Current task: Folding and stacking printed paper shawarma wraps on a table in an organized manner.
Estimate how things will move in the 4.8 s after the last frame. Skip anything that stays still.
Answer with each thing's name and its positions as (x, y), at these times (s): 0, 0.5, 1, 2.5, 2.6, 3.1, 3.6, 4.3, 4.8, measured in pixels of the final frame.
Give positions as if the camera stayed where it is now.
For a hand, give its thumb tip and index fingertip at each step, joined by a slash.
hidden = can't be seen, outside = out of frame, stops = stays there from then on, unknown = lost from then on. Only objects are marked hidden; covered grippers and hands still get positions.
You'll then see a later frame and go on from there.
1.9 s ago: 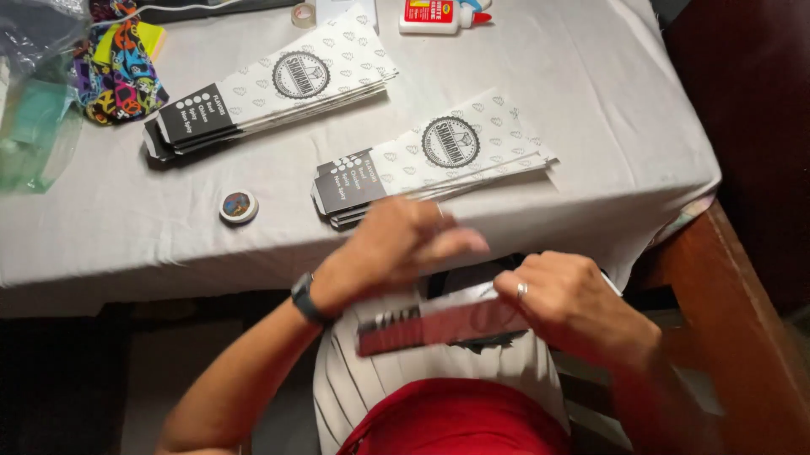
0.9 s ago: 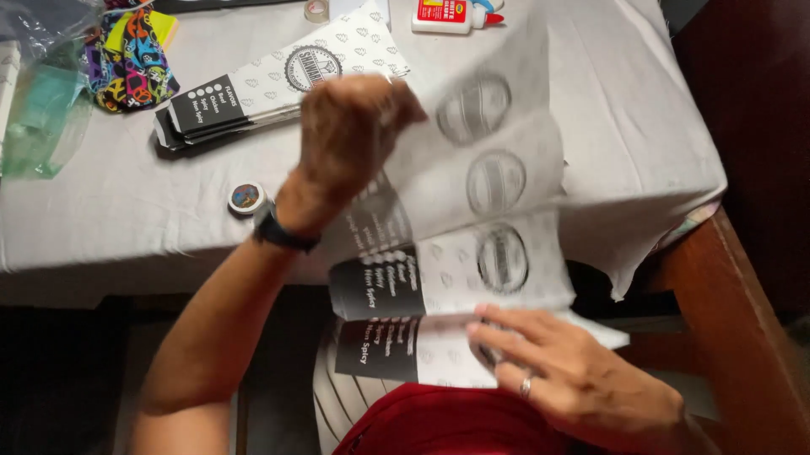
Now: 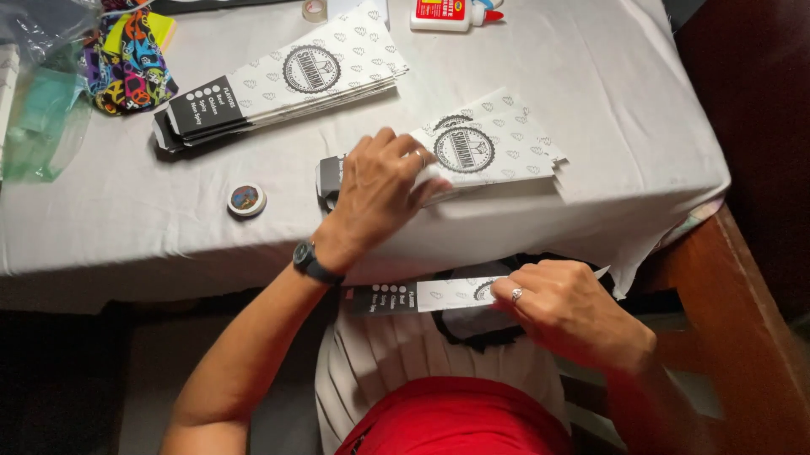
bundle of folded shawarma wrappers: (462, 293) (469, 287) (455, 278) (447, 252) (463, 279) (527, 211) (424, 149) (440, 163) (452, 158)
stack of folded shawarma wrappers: (449, 158) (449, 158) (449, 158) (449, 158) (449, 158) (449, 158) (424, 158) (442, 167) (453, 168)
printed paper shawarma wrapper: hidden hidden hidden (432, 131) (436, 134) (439, 151) hidden hidden hidden
left hand: (443, 182)/(429, 165) (461, 269)/(453, 272) (440, 214)/(440, 218) (398, 91)/(384, 88) (402, 92)/(386, 89) (425, 183)/(417, 182) (410, 202)/(377, 199) (425, 204)/(418, 138) (430, 223)/(425, 142)
right hand: (502, 289)/(501, 301) (497, 266)/(479, 254) (490, 293)/(509, 286) (499, 317)/(498, 310) (550, 399)/(524, 361) (656, 157)/(641, 158) (469, 194)/(463, 153) (473, 209)/(443, 114) (487, 174)/(486, 123)

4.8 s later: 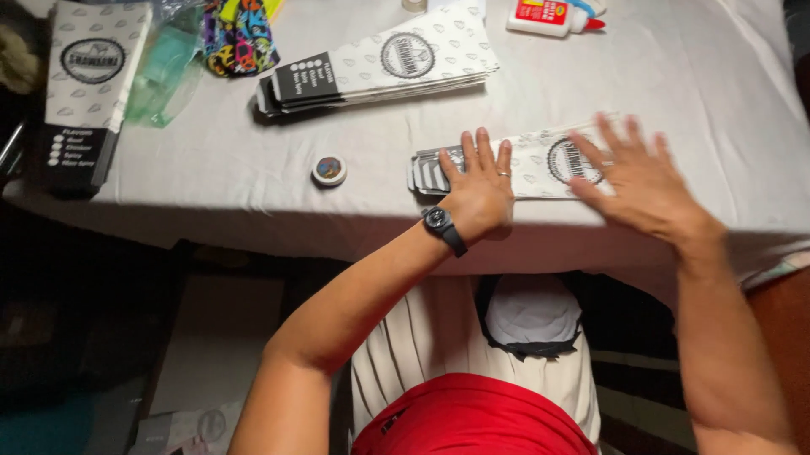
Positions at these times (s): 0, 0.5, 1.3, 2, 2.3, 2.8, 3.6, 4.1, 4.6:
bundle of folded shawarma wrappers: hidden hidden (602, 163) (635, 284) (609, 281) (594, 281) (592, 284) (567, 302) (573, 282)
left hand: (494, 223)/(504, 141) (280, 78)/(251, 50) (516, 207)/(543, 190) (581, 257)/(598, 258) (558, 257)/(567, 264) (568, 279)/(552, 304) (553, 300)/(551, 318) (548, 285)/(544, 274) (563, 253)/(560, 244)
right hand: (568, 181)/(572, 131) (675, 152)/(674, 104) (656, 280)/(741, 131) (725, 264)/(744, 239) (682, 265)/(698, 248) (664, 265)/(677, 256) (637, 256)/(650, 245) (590, 296)/(595, 280) (589, 286)/(594, 291)

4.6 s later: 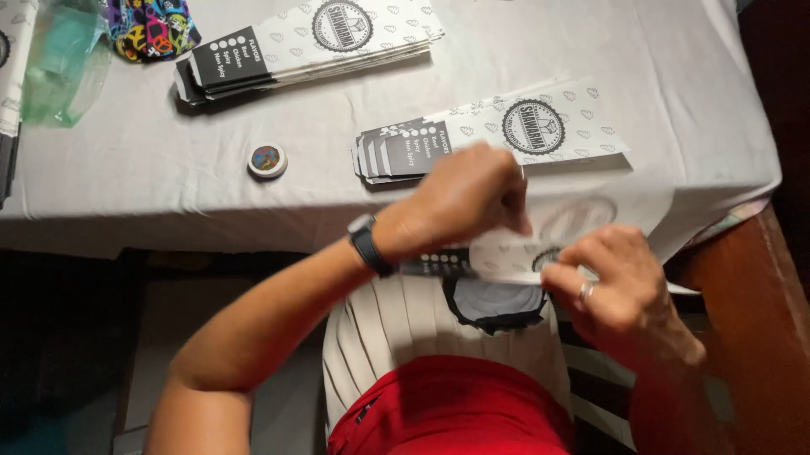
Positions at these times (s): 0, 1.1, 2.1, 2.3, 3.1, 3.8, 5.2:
bundle of folded shawarma wrappers: (532, 263) hidden (487, 264) (475, 265) (504, 286) (519, 265) (491, 333)
printed paper shawarma wrapper: (557, 221) (477, 123) (477, 123) (477, 123) hidden hidden hidden
printed paper shawarma wrapper: hidden hidden hidden hidden (519, 113) (476, 120) hidden
left hand: (522, 233)/(518, 224) (546, 269)/(512, 267) (542, 271)/(532, 298) (538, 267)/(537, 289) (469, 48)/(474, 54) (528, 277)/(489, 265) (488, 156)/(448, 146)
right hand: (546, 268)/(552, 272) (530, 283)/(540, 280) (537, 269)/(540, 273) (543, 261)/(539, 255) (534, 352)/(531, 339) (544, 268)/(544, 265) (519, 305)/(528, 311)

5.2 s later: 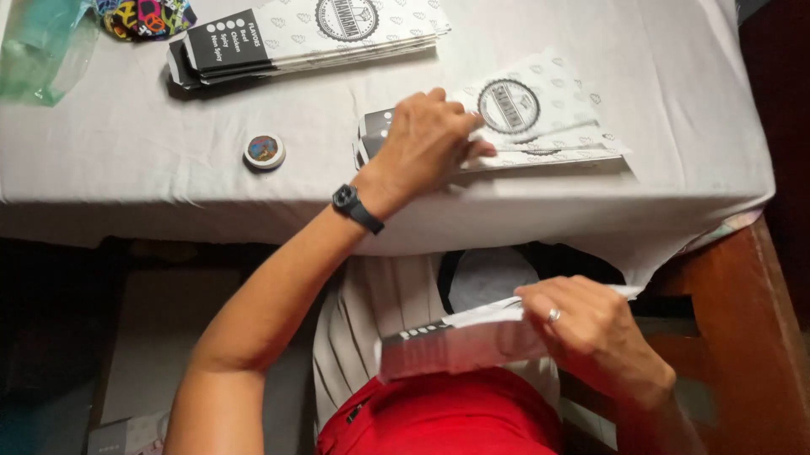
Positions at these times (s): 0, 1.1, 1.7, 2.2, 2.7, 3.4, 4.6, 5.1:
bundle of folded shawarma wrappers: (494, 335) (500, 264) (509, 311) (528, 79) (491, 131) hidden hidden hidden
bundle of folded shawarma wrappers: hidden hidden hidden hidden hidden hidden outside (393, 112)
printed paper shawarma wrapper: hidden hidden hidden (314, 25) (343, 37) (508, 140) (491, 128) hidden
left hand: (494, 156)/(454, 144) (503, 231)/(483, 218) (482, 131)/(454, 138) (371, 62)/(365, 59) (334, 51)/(317, 48) (505, 129)/(466, 149) (17, 102)/outside (295, 104)/(296, 113)
right hand: (523, 308)/(531, 314) (539, 271)/(547, 273) (571, 322)/(540, 310) (556, 100)/(546, 100) (513, 180)/(522, 149) (566, 146)/(590, 105) (553, 188)/(560, 164) (581, 183)/(645, 66)

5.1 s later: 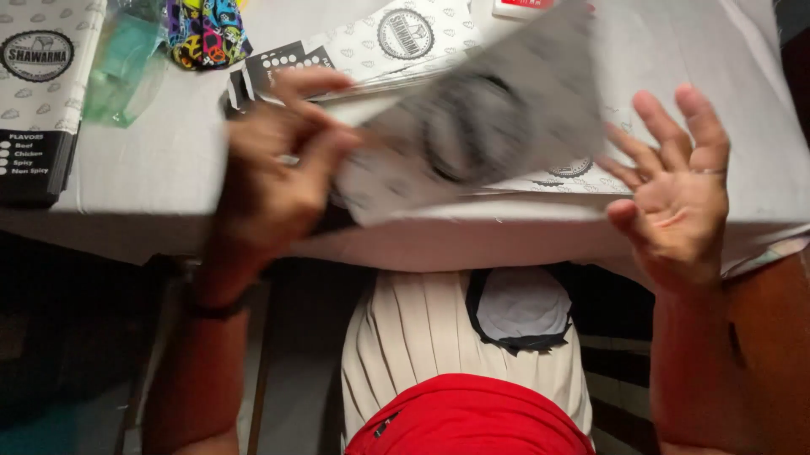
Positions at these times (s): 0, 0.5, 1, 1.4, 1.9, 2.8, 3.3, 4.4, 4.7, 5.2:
bundle of folded shawarma wrappers: (437, 139) (534, 183) (513, 227) (507, 269) (508, 312) (536, 293) (502, 290) (519, 384) (539, 284) (503, 305)
printed paper shawarma wrapper: hidden hidden hidden hidden (528, 184) (517, 146) (517, 146) hidden hidden hidden
printed paper shawarma wrapper: hidden hidden hidden hidden hidden hidden hidden (531, 139) (514, 140) (514, 140)
left hand: (347, 133)/(347, 141) (497, 265)/(472, 208) (495, 209)/(489, 206) (522, 255)/(510, 246) (524, 124)/(515, 125) (522, 290)/(497, 289) (508, 269)/(501, 265) (499, 126)/(490, 133) (548, 287)/(517, 275) (506, 280)/(497, 276)
right hand: (620, 208)/(686, 96) (617, 200)/(642, 150) (611, 223)/(672, 155) (546, 255)/(561, 241) (551, 388)/(552, 386) (574, 269)/(568, 279) (558, 265)/(546, 264) (562, 351)/(560, 367) (576, 286)/(569, 295) (561, 282)/(548, 262)

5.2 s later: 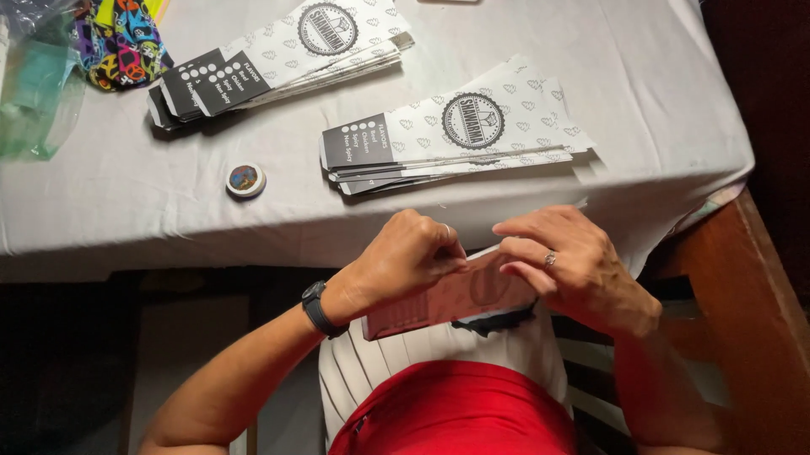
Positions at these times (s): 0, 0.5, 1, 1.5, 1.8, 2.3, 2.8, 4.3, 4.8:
bundle of folded shawarma wrappers: (458, 291) (470, 284) (468, 368) (477, 274) (461, 296) (467, 286) (459, 368) (459, 320) (458, 320)
printed paper shawarma wrapper: hidden (464, 201) (452, 118) (448, 130) (448, 130) (448, 130) hidden hidden hidden
printed paper shawarma wrapper: hidden hidden hidden hidden hidden (473, 210) (459, 123) hidden hidden
printed paper shawarma wrapper: hidden hidden hidden hidden hidden hidden hidden (469, 176) (455, 114)
left hand: (462, 265)/(453, 263) (427, 174)/(425, 181) (406, 109)/(409, 118) (462, 272)/(444, 271) (459, 269)/(454, 267) (446, 193)/(446, 199) (423, 91)/(408, 100) (446, 123)/(434, 122) (444, 160)/(417, 139)
right hand: (506, 262)/(492, 243) (499, 289)/(496, 278) (499, 336)/(499, 344) (502, 255)/(502, 266) (499, 258)/(485, 246) (489, 293)/(499, 278) (514, 333)/(516, 358) (489, 375)/(501, 371) (520, 305)/(499, 316)

